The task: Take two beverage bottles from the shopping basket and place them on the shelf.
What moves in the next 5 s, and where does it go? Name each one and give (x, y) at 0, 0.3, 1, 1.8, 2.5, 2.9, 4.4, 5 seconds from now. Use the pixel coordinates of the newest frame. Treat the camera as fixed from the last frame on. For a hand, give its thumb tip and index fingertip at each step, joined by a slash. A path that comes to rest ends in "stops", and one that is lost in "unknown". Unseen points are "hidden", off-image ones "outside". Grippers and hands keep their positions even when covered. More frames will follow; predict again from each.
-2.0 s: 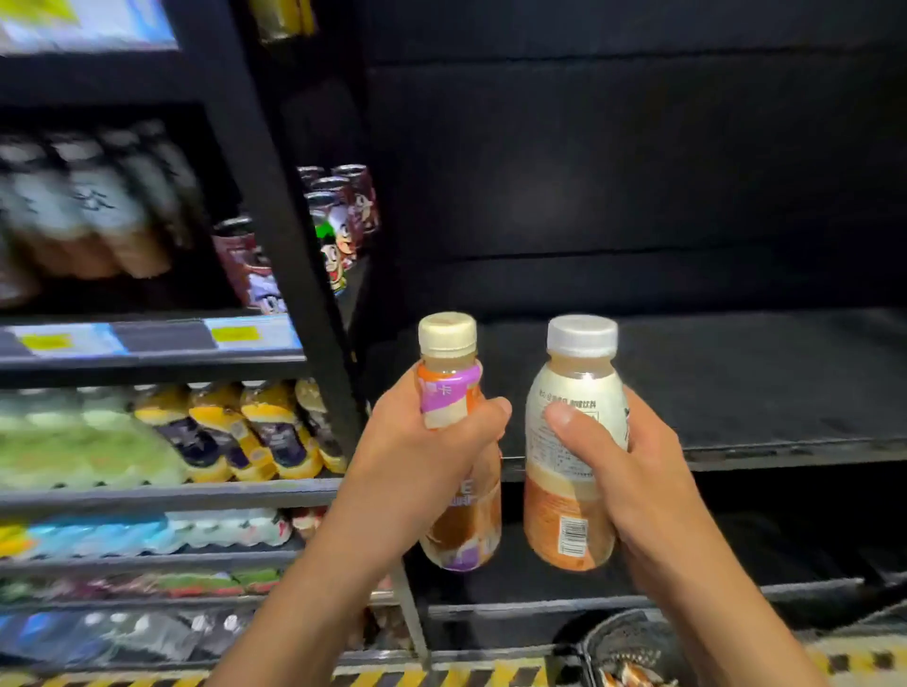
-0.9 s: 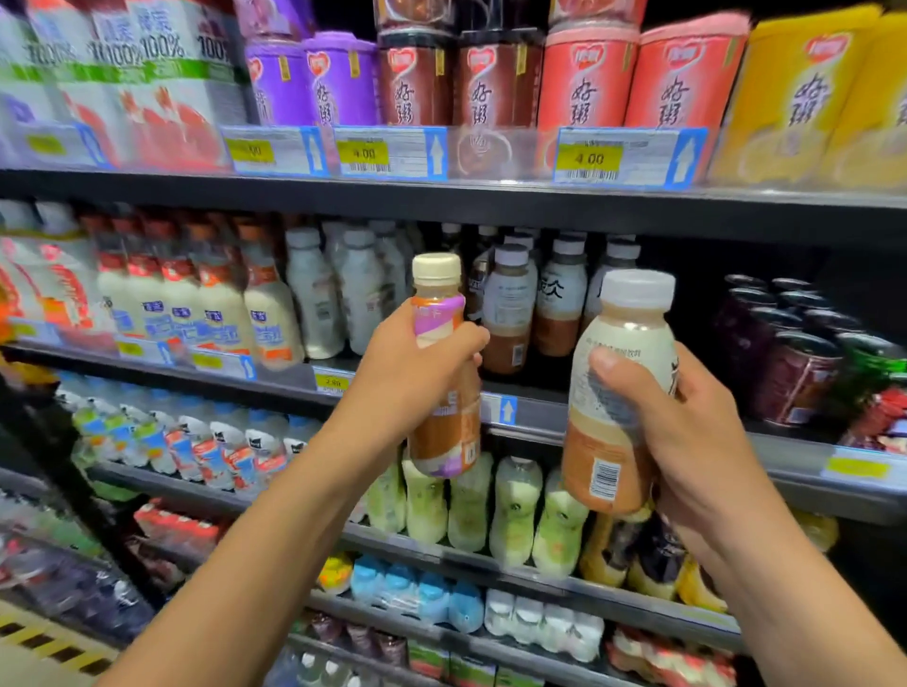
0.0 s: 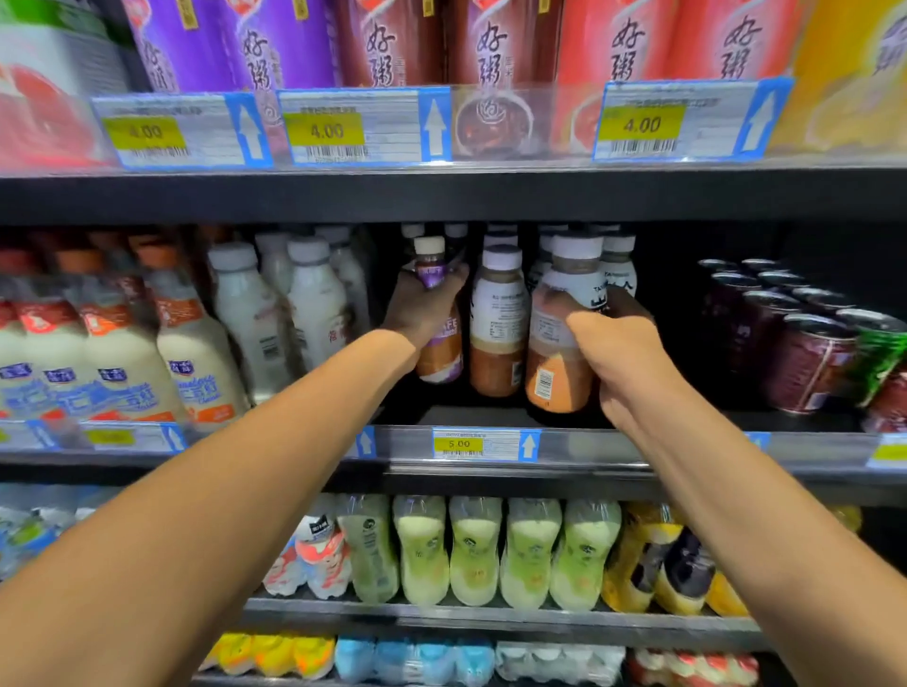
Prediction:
purple-label Nescafe bottle: (435, 312) (446, 308) (449, 295) stops
left hand: (469, 263)/(455, 275) (477, 270)/(441, 267) (468, 293)/(461, 279) (454, 295)/(445, 290) outside outside outside outside
right hand: (537, 292)/(556, 279) (527, 303)/(556, 291) (527, 302)/(562, 291) (554, 300)/(587, 296) outside outside outside outside

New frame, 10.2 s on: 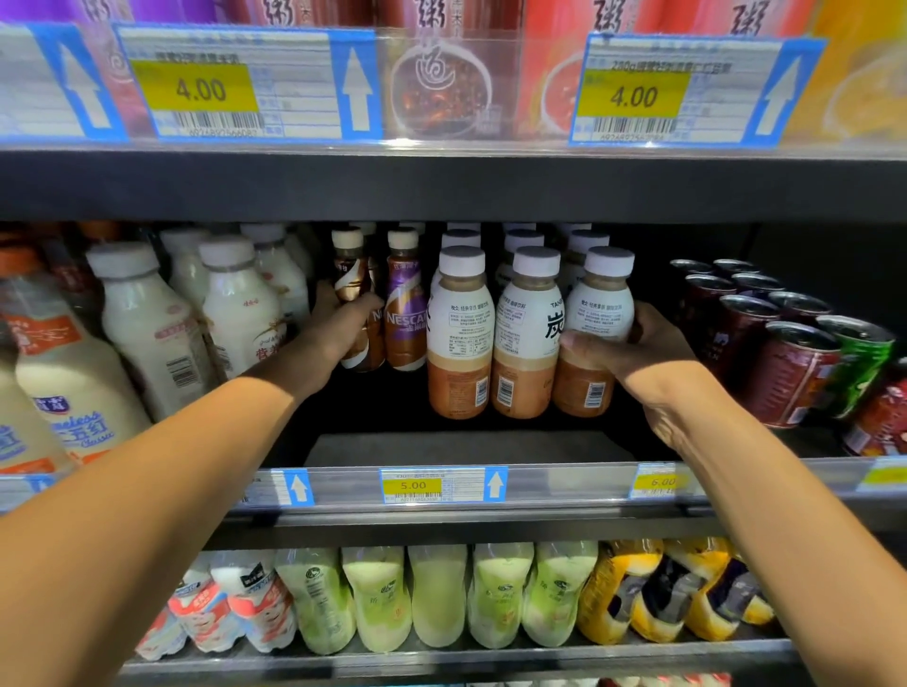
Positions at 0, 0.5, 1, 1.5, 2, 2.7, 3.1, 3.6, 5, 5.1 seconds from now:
left hand: (384, 297)/(356, 282) (386, 316)/(363, 320) (752, 494)/(667, 496) outside outside outside outside outside outside outside
right hand: (558, 340)/(586, 308) (575, 321)/(652, 295) (781, 506)/(802, 544) unknown

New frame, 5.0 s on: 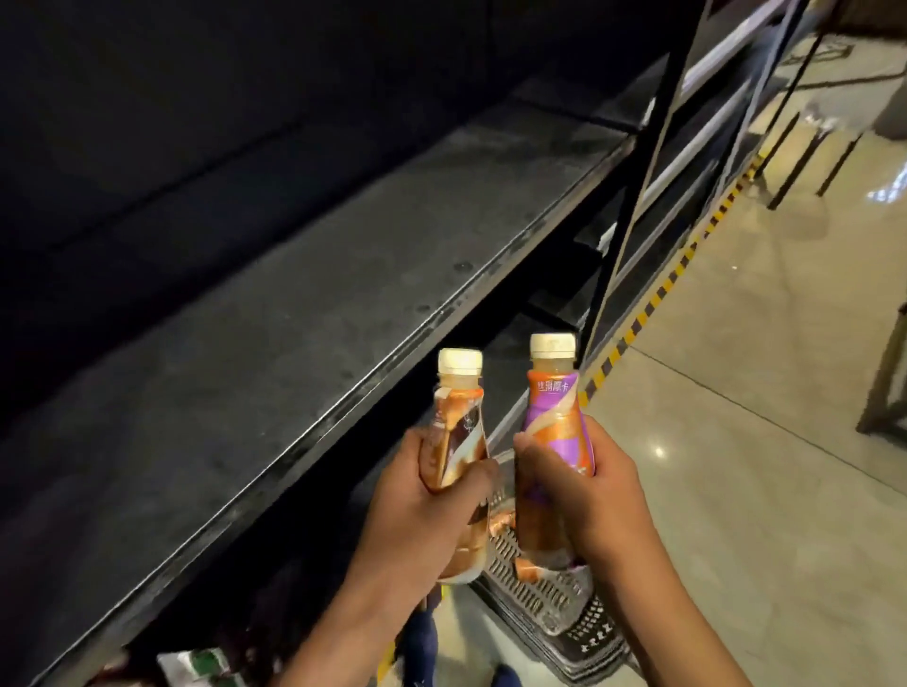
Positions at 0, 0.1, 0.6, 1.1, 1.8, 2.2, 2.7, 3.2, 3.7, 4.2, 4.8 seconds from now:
brown-label Nescafe bottle: (458, 465) (368, 488) hidden hidden hidden hidden hidden hidden hidden hidden hidden
purple-label Nescafe bottle: (553, 453) (452, 469) hidden hidden hidden hidden hidden hidden hidden hidden hidden
left hand: (489, 462)/(475, 455) (408, 477)/(390, 474) unknown
right hand: (521, 444)/(528, 434) (427, 459)/(450, 441) unknown

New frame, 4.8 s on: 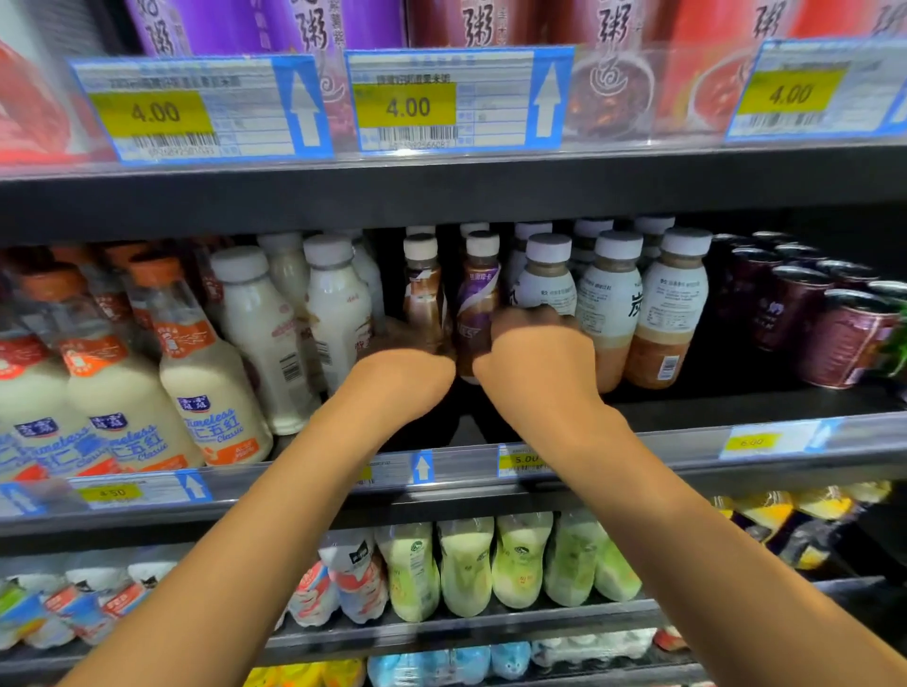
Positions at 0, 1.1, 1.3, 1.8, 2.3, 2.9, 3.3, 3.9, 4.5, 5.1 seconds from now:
left hand: (445, 347)/(424, 350) outside outside outside outside outside outside outside outside outside
right hand: (488, 341)/(493, 331) outside outside outside outside outside outside outside outside outside

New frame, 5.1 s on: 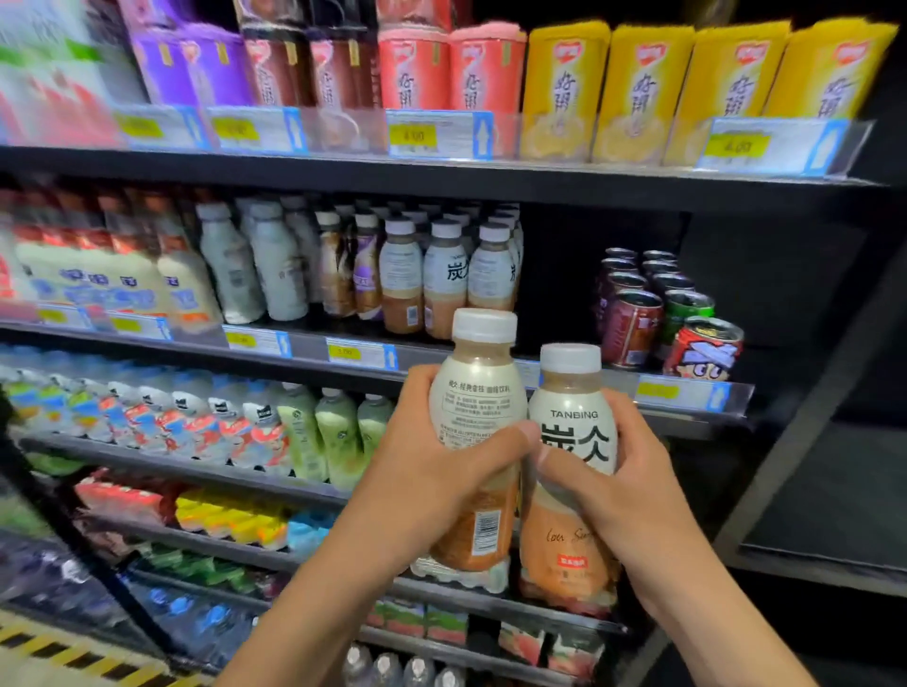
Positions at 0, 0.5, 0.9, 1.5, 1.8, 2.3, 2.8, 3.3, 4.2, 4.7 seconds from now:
white and orange Tanbing bottle: (473, 442) (367, 316) (401, 281) (421, 284) (427, 295) (434, 293) (436, 297) (436, 297) hidden hidden
white and orange Tanbing bottle: (570, 475) (445, 334) (462, 289) (475, 290) (479, 299) (484, 298) (487, 301) (487, 301) hidden hidden
left hand: (537, 439)/(484, 388) (410, 301)/(389, 284) (430, 271)/(419, 262) (446, 277)/(439, 295) (453, 291)/(446, 309) (453, 291)/(448, 308) (421, 261)/(399, 267) (577, 496)/(551, 488) outside outside
right hand: (529, 458)/(552, 405) (412, 317)/(443, 283) (432, 275)/(459, 256) (446, 286)/(479, 265) (451, 294)/(484, 274) (452, 295)/(492, 275) (479, 282)/(526, 260) (671, 517)/(672, 557) outside outside

